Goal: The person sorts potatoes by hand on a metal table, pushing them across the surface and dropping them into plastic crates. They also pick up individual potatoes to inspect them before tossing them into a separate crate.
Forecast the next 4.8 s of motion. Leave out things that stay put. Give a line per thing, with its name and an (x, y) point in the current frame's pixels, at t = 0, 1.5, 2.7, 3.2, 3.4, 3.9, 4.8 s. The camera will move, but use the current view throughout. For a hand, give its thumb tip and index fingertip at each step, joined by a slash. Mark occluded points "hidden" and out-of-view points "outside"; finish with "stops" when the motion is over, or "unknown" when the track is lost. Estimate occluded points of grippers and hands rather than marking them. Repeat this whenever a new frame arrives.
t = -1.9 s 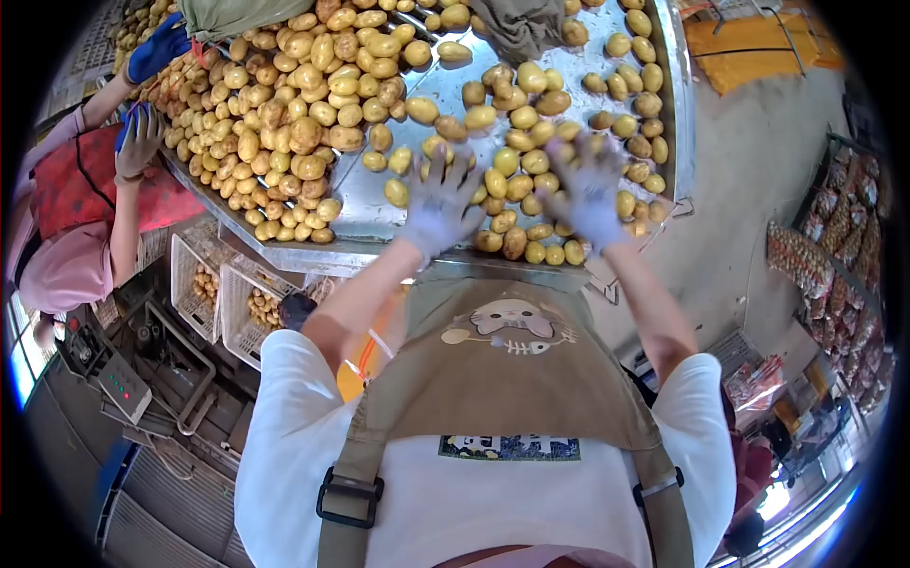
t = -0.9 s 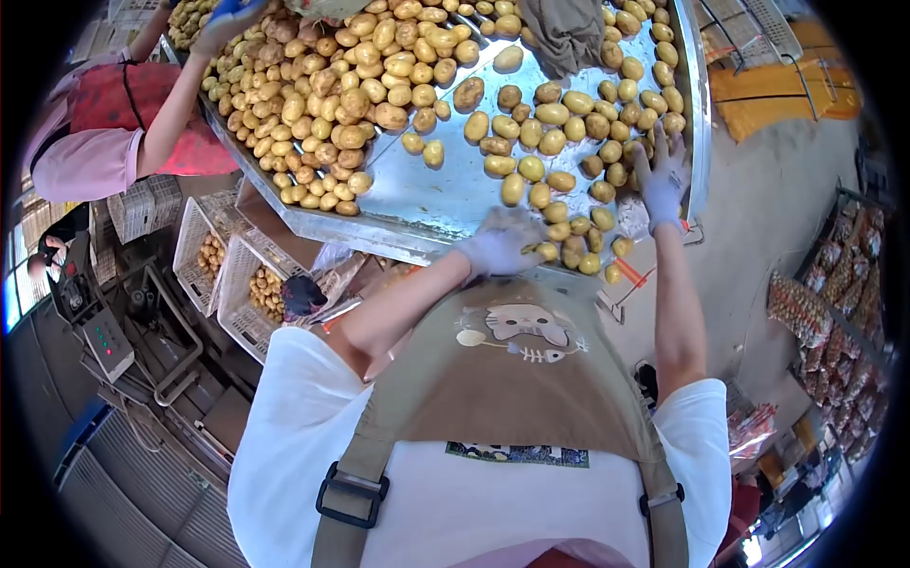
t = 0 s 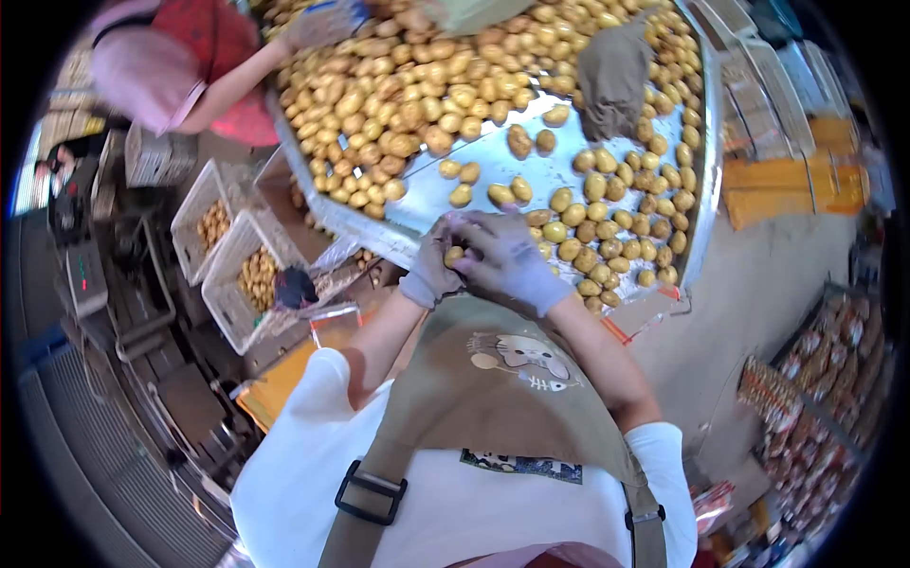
small yellow potato: (454, 257) (350, 215) hidden hidden hidden hidden hidden
left hand: (450, 222)/(471, 220) (346, 202)/(360, 205) (506, 85)/(496, 55) (517, 273)/(531, 244) (541, 312)/(555, 285) (487, 229)/(479, 195) (516, 244)/(528, 221)
right hand: (467, 260)/(464, 231) (568, 232)/(569, 198) (620, 124)/(646, 114) (607, 297)/(614, 271) (566, 280)/(572, 252) (577, 267)/(593, 238) (569, 264)/(573, 232)

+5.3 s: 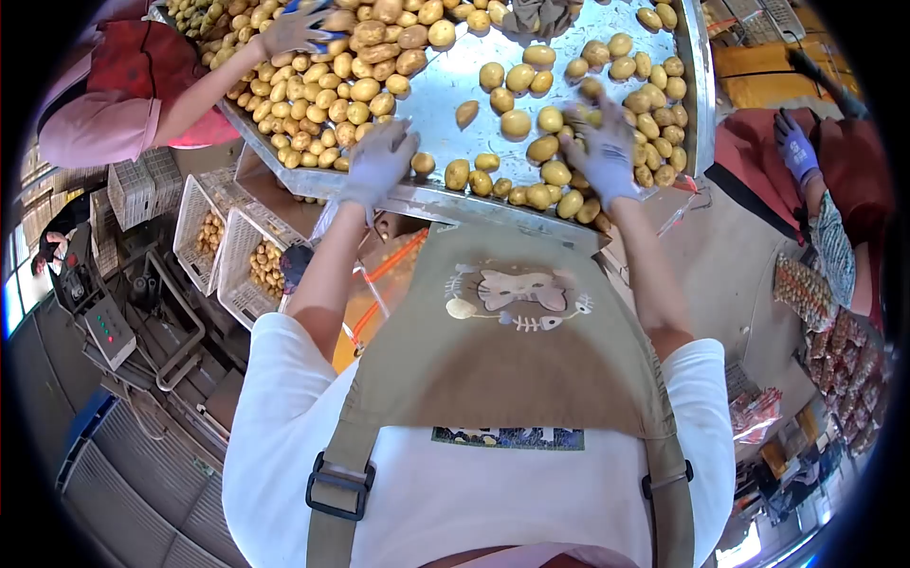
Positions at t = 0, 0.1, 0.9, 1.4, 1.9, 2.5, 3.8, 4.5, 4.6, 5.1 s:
left hand: (421, 141)/(411, 123) (436, 183)/(428, 163) (546, 210)/(531, 198) (430, 174)/(436, 160) (331, 228)/(306, 212) (503, 70)/(493, 47) (480, 159)/(497, 156) (368, 152)/(359, 136) (480, 186)/(478, 152) (567, 137)/(565, 130)
right hand: (562, 142)/(566, 108) (574, 171)/(577, 135) (547, 141)/(535, 119) (618, 159)/(616, 138) (620, 78)/(641, 61) (588, 63)/(596, 72) (482, 188)/(469, 143) (579, 144)/(599, 125) (565, 180)/(574, 145) (602, 99)/(625, 78)

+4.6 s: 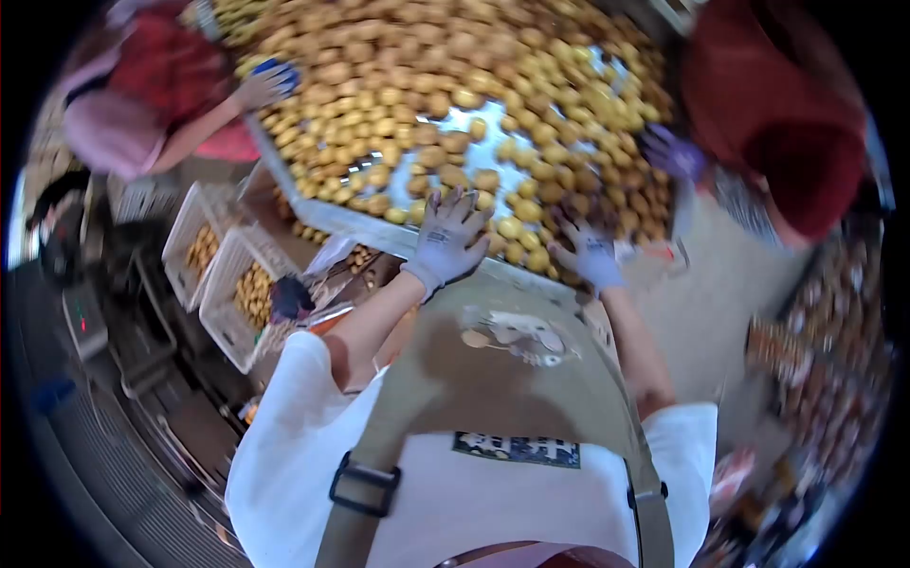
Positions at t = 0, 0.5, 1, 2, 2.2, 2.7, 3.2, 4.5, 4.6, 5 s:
handful of small yellow potatoes: hidden hidden hidden (456, 229) (471, 229) (436, 208) (399, 187) (351, 308) (349, 325) hidden
left hand: (484, 239)/(485, 209) (565, 202)/(563, 196) (514, 176)/(509, 172) (443, 208)/(466, 198) (466, 206)/(486, 195) (405, 167)/(404, 161) (393, 165)/(412, 162) (339, 294)/(355, 292) (338, 311)/(337, 300) (494, 249)/(491, 209)
right hand: (557, 241)/(568, 211) (596, 171)/(617, 152) (578, 230)/(575, 220) (546, 148)/(548, 144) (539, 157)/(530, 139) (526, 174)/(526, 165) (472, 171)/(472, 167) (549, 206)/(549, 183) (589, 181)/(599, 165) (591, 250)/(597, 221)

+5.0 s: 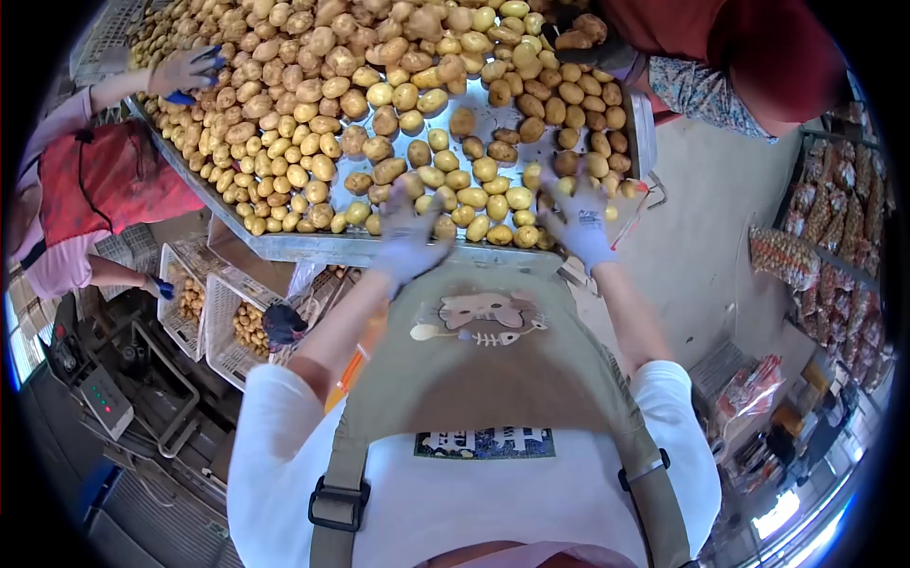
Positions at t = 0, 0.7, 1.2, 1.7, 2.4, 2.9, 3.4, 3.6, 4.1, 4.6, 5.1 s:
left hand: (443, 236)/(430, 195) (478, 234)/(486, 209) (459, 179)/(460, 159) (400, 157)/(416, 151) (461, 251)/(448, 208) (444, 181)/(440, 136) (456, 255)/(456, 221) (496, 259)/(500, 232) (458, 137)/(458, 121) (320, 314)/(311, 312) (503, 247)/(507, 209)
right hand: (548, 209)/(548, 178) (525, 202)/(520, 179) (528, 164)/(520, 143) (501, 173)/(506, 148) (533, 183)/(533, 164) (554, 132)/(552, 115) (534, 199)/(529, 170) (500, 188)/(491, 164) (535, 165)/(534, 146) (521, 146)/(528, 121) (537, 157)/(541, 140)

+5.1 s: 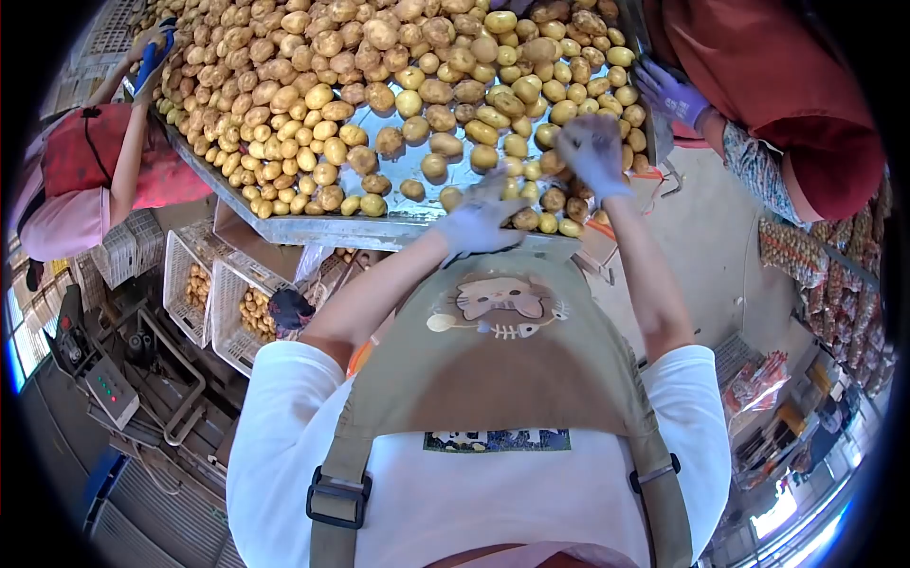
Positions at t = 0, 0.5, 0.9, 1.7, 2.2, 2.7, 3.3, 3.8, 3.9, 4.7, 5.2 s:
large brown potato: hidden hidden hidden (477, 121) (343, 207) (204, 255) (455, 44) (189, 267) hidden hidden hidden
left hand: (521, 232)/(525, 193) (480, 191)/(475, 149) (480, 223)/(468, 196) (487, 122)/(488, 123) (311, 214)/(323, 185) (184, 281)/(186, 251) (398, 39)/(438, 23) (190, 291)/(201, 268) (188, 308)/(193, 286) (530, 237)/(529, 211) (484, 210)/(489, 170)
right hand: (556, 141)/(560, 124) (542, 116)/(557, 108) (525, 170)/(523, 146) (512, 103)/(514, 80) (507, 139)/(505, 99) (515, 153)/(512, 114) (521, 189)/(530, 148) (535, 161)/(532, 125) (529, 162)/(523, 127) (557, 148)/(560, 127) (518, 148)/(516, 126)

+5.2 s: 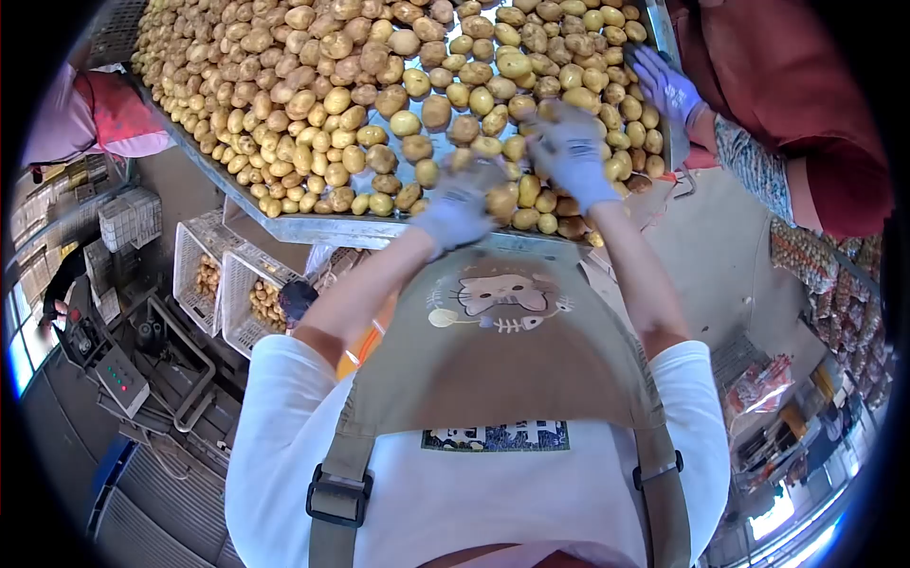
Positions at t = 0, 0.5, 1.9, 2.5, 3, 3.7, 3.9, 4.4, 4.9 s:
handful of small yellow potatoes: hidden hidden hidden hidden hidden hidden (357, 234) (429, 243) (401, 273)
left hand: (494, 213)/(499, 172) (477, 145)/(462, 126) (509, 156)/(523, 126) (500, 235)/(501, 191) (540, 55)/(559, 37) (453, 114)/(457, 119) (354, 197)/(373, 190) (411, 211)/(445, 215) (385, 242)/(420, 243)
right hand: (529, 151)/(528, 128) (554, 194)/(552, 158) (569, 184)/(571, 148) (584, 191)/(583, 166) (568, 172)/(572, 140) (574, 188)/(573, 161) (571, 177)/(567, 158) (476, 218)/(475, 205) (405, 261)/(409, 235)

